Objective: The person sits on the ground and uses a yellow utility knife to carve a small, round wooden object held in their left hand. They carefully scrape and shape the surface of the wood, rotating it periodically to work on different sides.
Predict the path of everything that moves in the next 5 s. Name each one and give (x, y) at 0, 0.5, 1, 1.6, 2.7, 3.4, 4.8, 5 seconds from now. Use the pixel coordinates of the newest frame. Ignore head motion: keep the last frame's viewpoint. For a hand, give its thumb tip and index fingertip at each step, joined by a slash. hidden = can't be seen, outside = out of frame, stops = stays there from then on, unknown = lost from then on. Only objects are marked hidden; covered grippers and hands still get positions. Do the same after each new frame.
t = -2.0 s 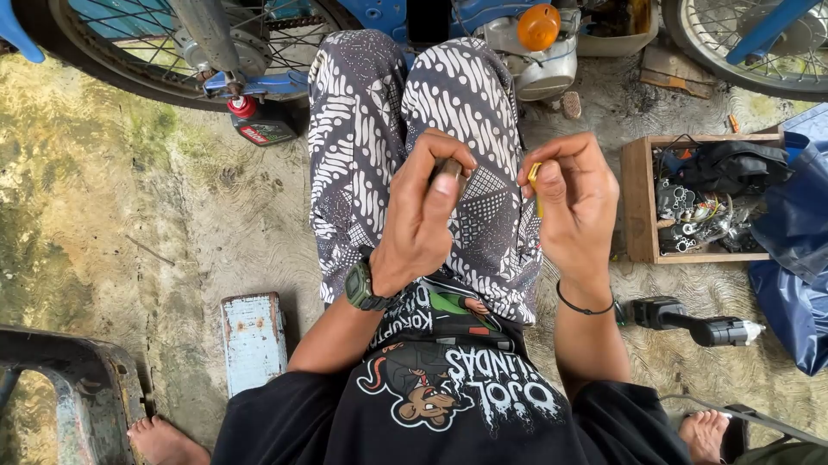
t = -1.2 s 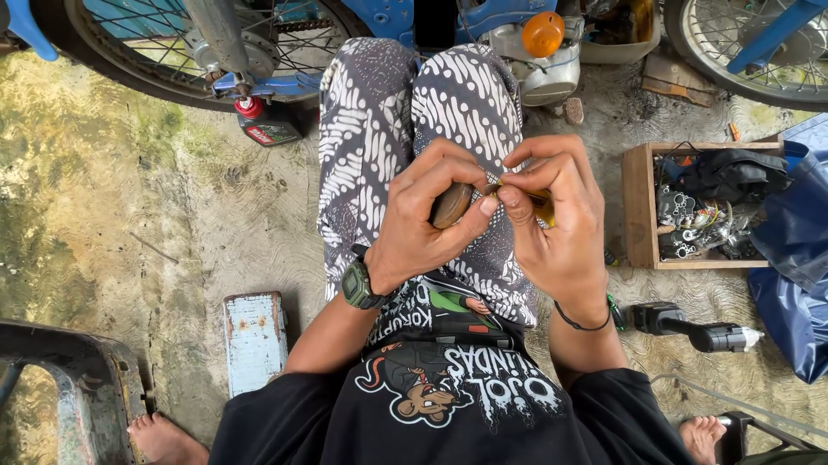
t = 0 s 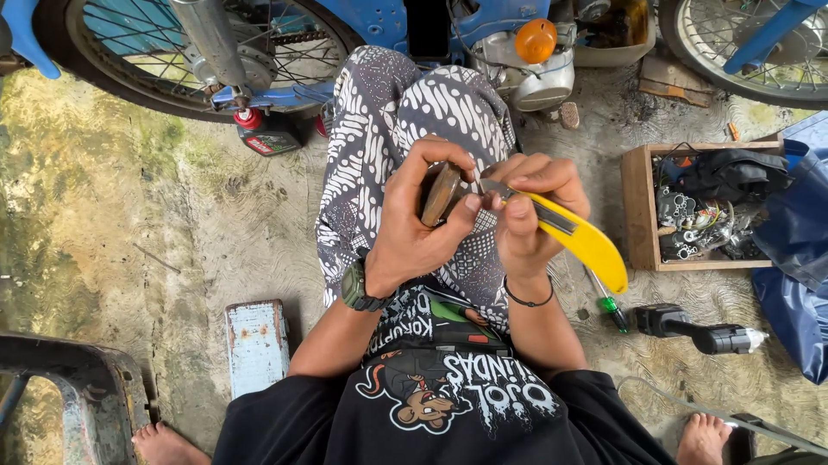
yellow utility knife: (569, 231) (584, 253) (571, 280) (561, 289) (562, 290) (563, 289) (561, 293) (561, 296)
small round brown wooden piece: (441, 194) (446, 203) (458, 223) (457, 227) (457, 229) (457, 228) (462, 231) (465, 230)
left hand: (477, 195)/(471, 165) (487, 198)/(471, 176) (496, 220)/(505, 192) (487, 219)/(497, 209) (484, 219)/(495, 213) (482, 217)/(495, 211) (487, 222)/(497, 216) (493, 220)/(502, 215)
right hand: (515, 193)/(518, 189) (501, 208)/(529, 211) (497, 222)/(526, 233) (494, 231)/(524, 244) (496, 229)/(523, 243) (495, 230)/(523, 243) (497, 230)/(519, 247) (491, 238)/(519, 254)

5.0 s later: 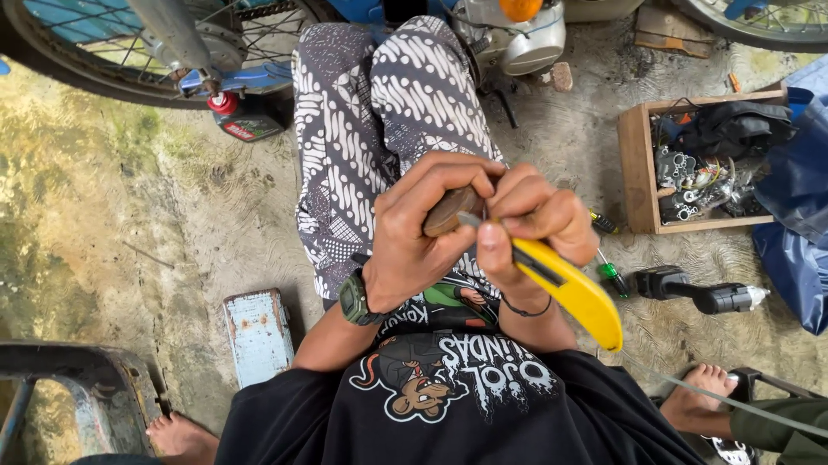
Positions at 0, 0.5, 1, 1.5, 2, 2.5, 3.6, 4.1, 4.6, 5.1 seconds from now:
yellow utility knife: (556, 275) (556, 274) (549, 271) (547, 273) (555, 268) (551, 262) (551, 260) (556, 254) (562, 234) (549, 208)
small round brown wooden piece: (452, 212) (449, 208) (441, 208) (442, 207) (442, 208) (443, 206) (442, 208) (443, 209) (437, 192) (438, 182)
left hand: (481, 200)/(490, 193) (478, 199)/(488, 187) (473, 197)/(480, 187) (473, 197)/(480, 187) (471, 195)/(482, 187) (471, 192)/(480, 184) (467, 197)/(481, 190) (470, 198)/(483, 191) (470, 185)/(473, 168) (463, 185)/(438, 158)
right hand: (480, 218)/(510, 233) (478, 220)/(511, 231) (470, 218)/(504, 229) (470, 219)/(506, 231) (484, 211)/(516, 221) (484, 203)/(512, 218) (483, 202)/(510, 217) (490, 200)/(519, 212) (501, 176)/(527, 190) (499, 174)/(519, 169)

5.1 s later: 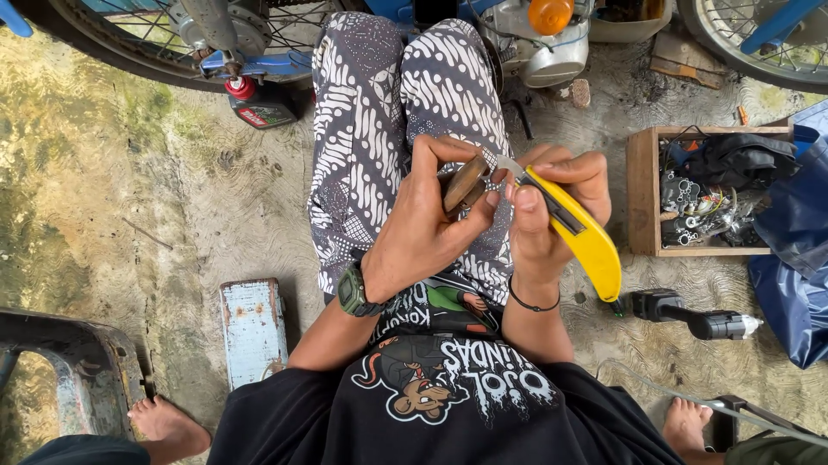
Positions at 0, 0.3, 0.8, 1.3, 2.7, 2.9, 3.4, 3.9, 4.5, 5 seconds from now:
yellow utility knife: (572, 218) (579, 223) (575, 244) (579, 245) (575, 258) (572, 265) (568, 267) (562, 273) (556, 275) (558, 281)
small round brown wooden piece: (463, 183) (465, 183) (465, 195) (469, 194) (461, 203) stops
left hand: (488, 189)/(466, 160) (493, 195)/(476, 162) (499, 197)/(504, 165) (503, 202)/(507, 166) (497, 204)/(498, 177) (493, 208)/(496, 179) (493, 211)/(497, 182) (494, 214)/(496, 180) (501, 215)/(498, 182) (494, 210)/(497, 183)
right hand: (526, 180)/(544, 178) (531, 182)/(541, 175) (517, 195)/(540, 201) (522, 193)/(543, 202) (512, 205)/(533, 214) (508, 210)/(529, 222) (501, 217)/(524, 229) (492, 226)/(519, 238) stops

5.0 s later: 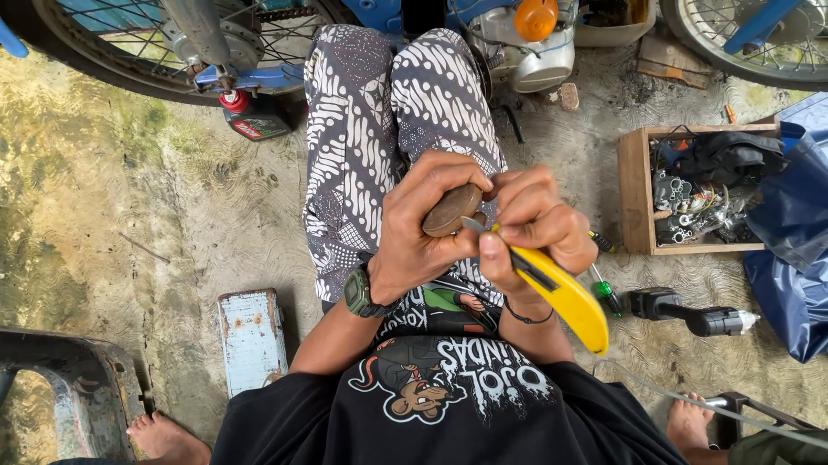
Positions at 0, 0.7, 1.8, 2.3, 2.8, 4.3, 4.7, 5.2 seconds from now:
yellow utility knife: (550, 279) (551, 282) (547, 283) (536, 286) (552, 278) (542, 287) (573, 276) (562, 275)
small round brown wooden piece: (452, 209) (455, 211) (461, 205) (465, 201) (467, 203) (471, 204) (467, 217) (463, 216)
left hand: (485, 211)/(486, 184) (492, 213)/(493, 186) (503, 211)/(495, 178) (508, 224)/(493, 174) (497, 210)/(497, 174) (502, 221)/(503, 163) (500, 223)/(503, 160) (506, 220)/(493, 193)
right hand: (484, 226)/(508, 239) (484, 231)/(510, 241) (482, 224)/(506, 237) (473, 226)/(495, 242) (489, 219)/(510, 233) (481, 229)/(502, 241) (511, 233)/(542, 239) (503, 225)/(532, 237)

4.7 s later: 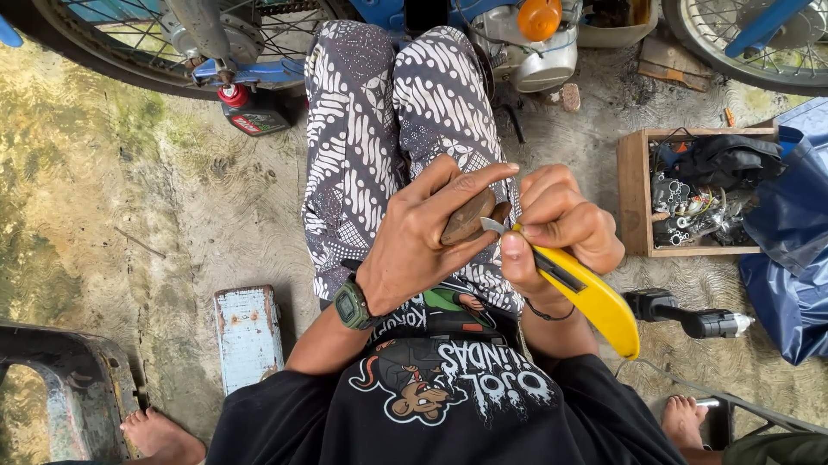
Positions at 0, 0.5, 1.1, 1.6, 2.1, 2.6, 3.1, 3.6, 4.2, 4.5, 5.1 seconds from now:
yellow utility knife: (574, 280) (563, 279) (562, 277) (574, 253) (595, 229) (620, 276) (604, 357) (596, 369) (584, 351) (599, 344) (583, 359)
small round brown wooden piece: (468, 218) (465, 217) (465, 208) (470, 187) (483, 165) (491, 210) (480, 266) (473, 268) (467, 272) (469, 279) (469, 280)
left hand: (500, 226)/(506, 162) (507, 223)/(495, 196) (508, 216)/(491, 183) (515, 191)/(495, 162) (506, 162)/(519, 137) (543, 214)/(523, 176) (528, 274)/(519, 234) (510, 269)/(512, 235) (521, 282)/(515, 241) (511, 271)/(521, 257) (522, 284)/(516, 256)
right hand: (513, 236)/(543, 242) (505, 228)/(533, 241) (502, 226)/(526, 233) (514, 199)/(539, 213) (526, 162)/(547, 182) (562, 211)/(586, 226) (538, 297)/(568, 301) (521, 310)/(554, 315) (511, 289)/(536, 301) (523, 281)/(547, 291) (502, 297)/(530, 310)

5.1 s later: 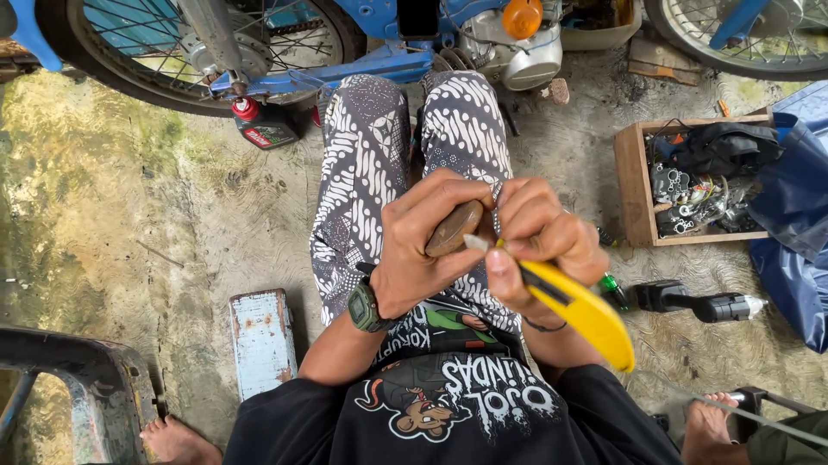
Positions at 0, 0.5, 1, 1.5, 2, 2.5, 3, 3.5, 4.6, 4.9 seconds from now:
yellow utility knife: (564, 297) (579, 279) (565, 294) (559, 294) (551, 299) (550, 297) (551, 298) (543, 299) (540, 291) (540, 299)
left hand: (502, 229)/(495, 203) (495, 217)/(500, 204) (492, 226)/(502, 202) (489, 223)/(502, 208) (499, 230)/(500, 211) (500, 231)/(499, 212) (486, 228)/(501, 211) (504, 236)/(495, 210) (485, 224)/(486, 206) (493, 236)/(496, 213)
right hand: (487, 246)/(514, 258) (506, 222)/(529, 236) (493, 243)/(517, 254) (494, 241)/(520, 253) (486, 249)/(511, 258) (482, 245)/(506, 253) (484, 244)/(509, 253) (479, 249)/(503, 257) (475, 239)/(497, 247) (473, 248)/(499, 257)

